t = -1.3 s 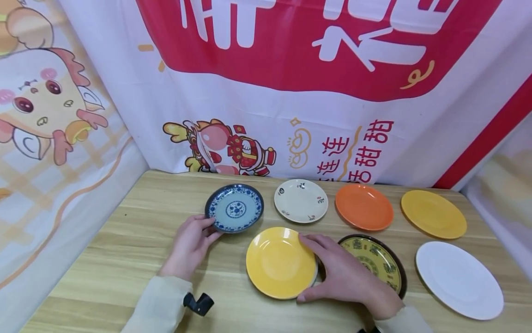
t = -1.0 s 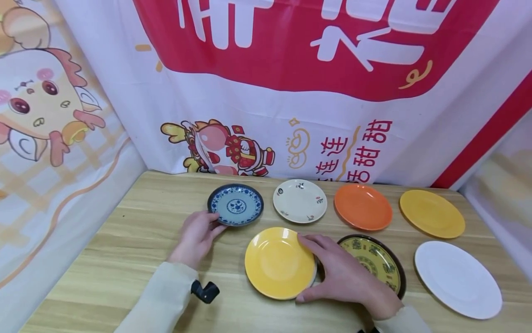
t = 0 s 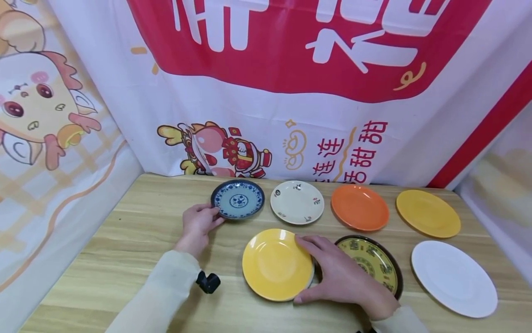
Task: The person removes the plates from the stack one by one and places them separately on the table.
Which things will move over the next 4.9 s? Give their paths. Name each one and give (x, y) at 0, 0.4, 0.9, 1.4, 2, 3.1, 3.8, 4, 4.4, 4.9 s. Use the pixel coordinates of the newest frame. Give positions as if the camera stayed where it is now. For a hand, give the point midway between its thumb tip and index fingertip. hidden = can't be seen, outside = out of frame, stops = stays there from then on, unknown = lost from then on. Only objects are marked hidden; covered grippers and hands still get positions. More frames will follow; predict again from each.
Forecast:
left hand: (211, 206) (210, 209) (209, 207) (212, 203) (238, 234) (244, 253) (245, 255) (245, 255) (244, 255) (238, 252)

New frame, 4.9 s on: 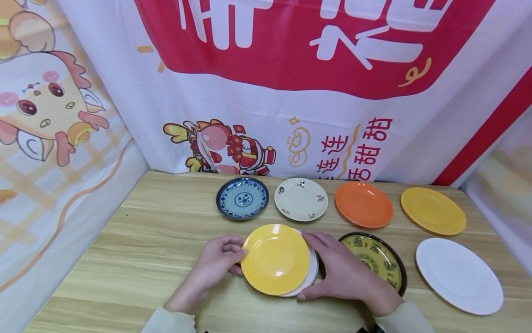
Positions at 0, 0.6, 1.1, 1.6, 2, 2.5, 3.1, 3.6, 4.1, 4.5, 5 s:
glossy yellow plate: (275, 259) (270, 257) (268, 258) (268, 256) (264, 254) (254, 252) (246, 256) (236, 260) (224, 257) (213, 254) (213, 250)
left hand: (243, 248) (238, 244) (237, 241) (236, 240) (232, 237) (223, 234) (218, 238) (211, 238) (199, 236) (188, 237) (186, 238)

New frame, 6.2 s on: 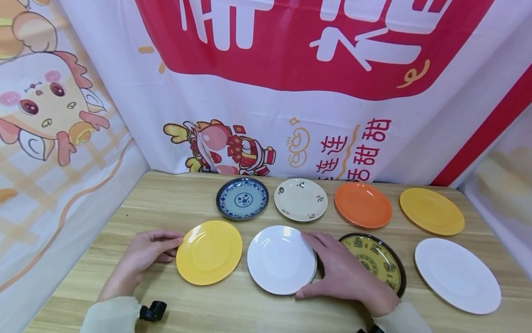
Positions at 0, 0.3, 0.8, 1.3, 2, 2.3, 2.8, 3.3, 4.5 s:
left hand: (180, 238) (175, 230) (194, 225) (223, 237) (235, 245) (239, 248) (238, 247) (246, 250) (249, 250)

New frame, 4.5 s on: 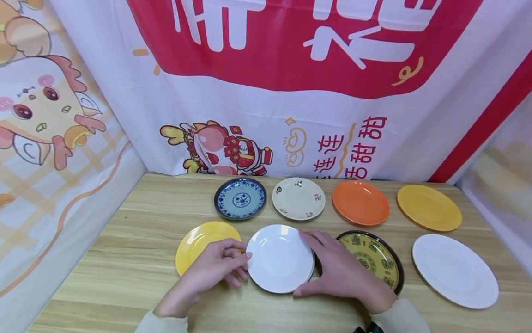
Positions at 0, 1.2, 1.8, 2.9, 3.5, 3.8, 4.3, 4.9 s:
small white plate: (280, 258) (280, 258) (280, 258) (279, 258) (279, 256) (276, 252) (271, 243) (270, 235)
left hand: (247, 250) (248, 250) (249, 252) (247, 258) (246, 254) (245, 252) (240, 247) (237, 236)

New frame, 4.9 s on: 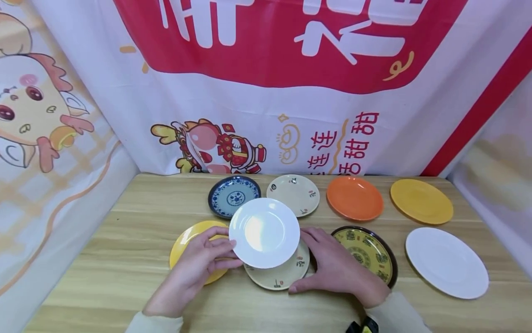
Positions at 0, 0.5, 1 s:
small white plate: (264, 233) (215, 205) (174, 202)
left hand: (231, 235) (189, 220) (157, 219)

